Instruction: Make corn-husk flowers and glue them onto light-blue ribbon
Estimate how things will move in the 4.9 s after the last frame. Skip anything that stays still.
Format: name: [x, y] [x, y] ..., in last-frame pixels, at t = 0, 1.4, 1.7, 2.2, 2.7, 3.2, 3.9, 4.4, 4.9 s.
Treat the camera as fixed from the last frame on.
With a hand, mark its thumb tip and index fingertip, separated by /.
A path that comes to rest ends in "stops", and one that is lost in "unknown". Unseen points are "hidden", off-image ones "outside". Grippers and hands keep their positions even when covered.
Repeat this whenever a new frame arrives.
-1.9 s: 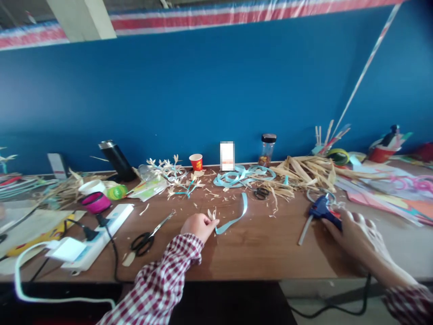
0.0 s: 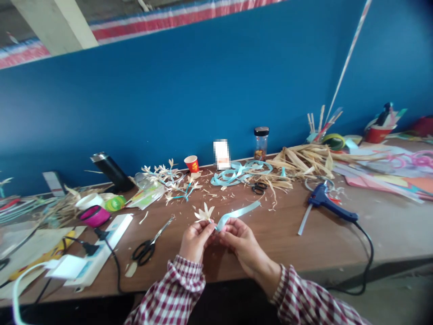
corn-husk flower on a stem: [206, 215] [214, 216] [215, 216] [212, 217] [215, 216] [215, 213] [219, 211] stops
light-blue ribbon strip: [237, 213] [243, 218] [243, 217] [243, 219] [243, 219] [244, 218] [246, 216] [246, 216] [242, 209]
left hand: [216, 223]/[212, 223] [222, 226]/[218, 227] [223, 227]/[219, 228] [223, 225]/[218, 229] [225, 225]/[220, 228] [222, 222]/[219, 223] [226, 230]/[226, 232] [224, 232]/[226, 231] [225, 233]/[225, 234]
right hand: [222, 233]/[226, 225] [228, 232]/[225, 238] [227, 234]/[225, 239] [229, 234]/[229, 239] [229, 234]/[231, 239] [224, 238]/[230, 238] [227, 235]/[237, 235] [228, 234]/[237, 233] [232, 227]/[228, 234]

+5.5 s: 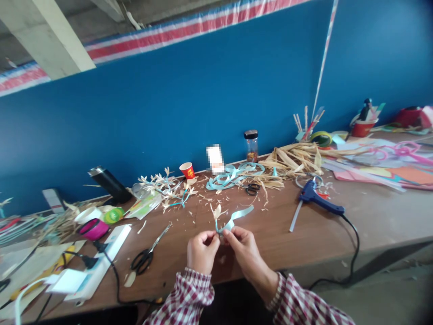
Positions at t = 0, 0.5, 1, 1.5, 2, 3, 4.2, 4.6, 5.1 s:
corn-husk flower on a stem: [216, 214] [213, 213] [216, 217] [217, 217] [216, 217] [219, 218] [219, 218] [223, 219] [224, 218]
light-blue ribbon strip: [234, 217] [236, 214] [239, 226] [236, 226] [236, 225] [235, 229] [235, 229] [241, 226] [244, 227]
left hand: [219, 234]/[221, 236] [218, 233]/[217, 234] [213, 236]/[212, 234] [213, 236]/[215, 228] [213, 242]/[217, 238] [218, 249]/[222, 242] [217, 244]/[221, 241] [219, 249]/[223, 245] [222, 250]/[223, 243]
right hand: [225, 230]/[226, 242] [230, 220]/[231, 221] [249, 221]/[249, 199] [240, 230]/[238, 230] [241, 230]/[240, 234] [250, 207]/[248, 209] [231, 234]/[231, 233] [239, 237]/[238, 238] [317, 208]/[313, 200]

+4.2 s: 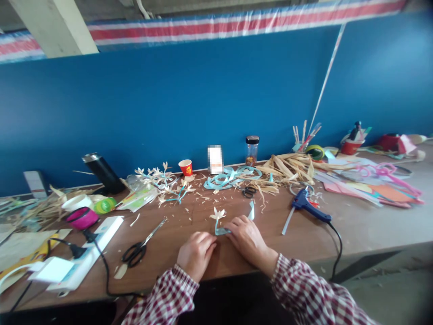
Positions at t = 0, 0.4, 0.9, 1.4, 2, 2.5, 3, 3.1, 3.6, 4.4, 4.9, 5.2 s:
blue hot glue gun: [305, 204] [305, 204] [305, 204] [305, 204] [319, 189] [295, 202] [264, 219] [263, 219] [264, 225] [256, 228] [250, 228] [240, 227]
corn-husk flower on a stem: [217, 217] [221, 218] [222, 217] [222, 217] [222, 217] [222, 216] [217, 219] [216, 218] [214, 214] [208, 212] [203, 214] [197, 217]
light-blue ribbon strip: [233, 227] [240, 225] [244, 226] [244, 226] [244, 226] [244, 226] [244, 226] [244, 226] [234, 227] [224, 226] [228, 215] [222, 211]
left hand: [213, 241]/[217, 238] [215, 246]/[219, 242] [218, 247]/[219, 240] [216, 246]/[221, 244] [213, 243]/[217, 242] [211, 242]/[215, 238] [211, 243]/[212, 241] [211, 243]/[209, 241] [210, 239]/[212, 245] [205, 239]/[209, 235] [205, 239]/[208, 239] [205, 240]/[207, 240]
right hand: [228, 232]/[227, 232] [235, 236]/[234, 237] [309, 214]/[306, 206] [314, 214]/[316, 208] [324, 204]/[323, 194] unknown

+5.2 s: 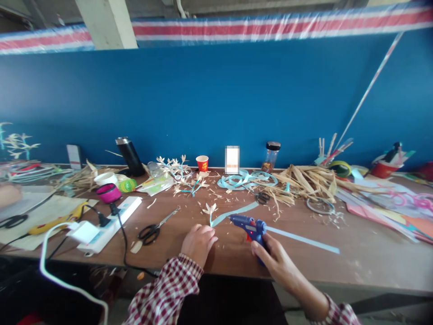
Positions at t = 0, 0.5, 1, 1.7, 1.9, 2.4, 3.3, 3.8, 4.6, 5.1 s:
blue hot glue gun: [253, 229] [235, 222] [230, 222] [230, 225] [229, 225] [229, 223] [231, 220] stops
right hand: [253, 243]/[253, 247] [241, 226]/[241, 242] [235, 226]/[239, 242] [234, 229]/[240, 246] [234, 230]/[236, 243] [234, 227]/[234, 239] [236, 225]/[236, 236] stops

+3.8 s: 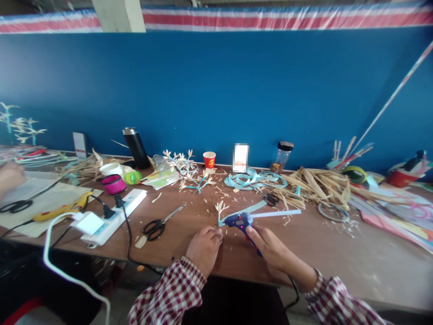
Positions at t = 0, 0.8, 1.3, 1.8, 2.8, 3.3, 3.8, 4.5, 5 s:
blue hot glue gun: [242, 222] [244, 221] [243, 221] [240, 223] [241, 220] [241, 220] [285, 221] [342, 222] [344, 224]

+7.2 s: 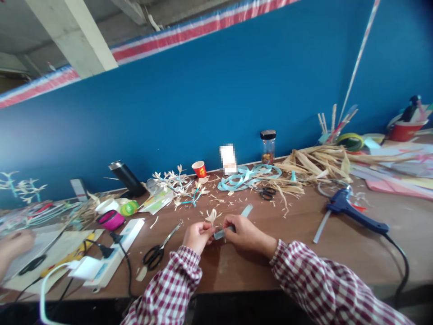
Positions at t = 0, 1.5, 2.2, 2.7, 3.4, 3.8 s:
light-blue ribbon strip: [230, 227] [229, 233] [229, 232] [229, 230] [244, 219] [231, 227]
right hand: [227, 231]/[226, 233] [223, 240]/[225, 244] [223, 237]/[226, 243] [221, 237]/[227, 243] [219, 230]/[221, 240] [221, 229]/[220, 233]

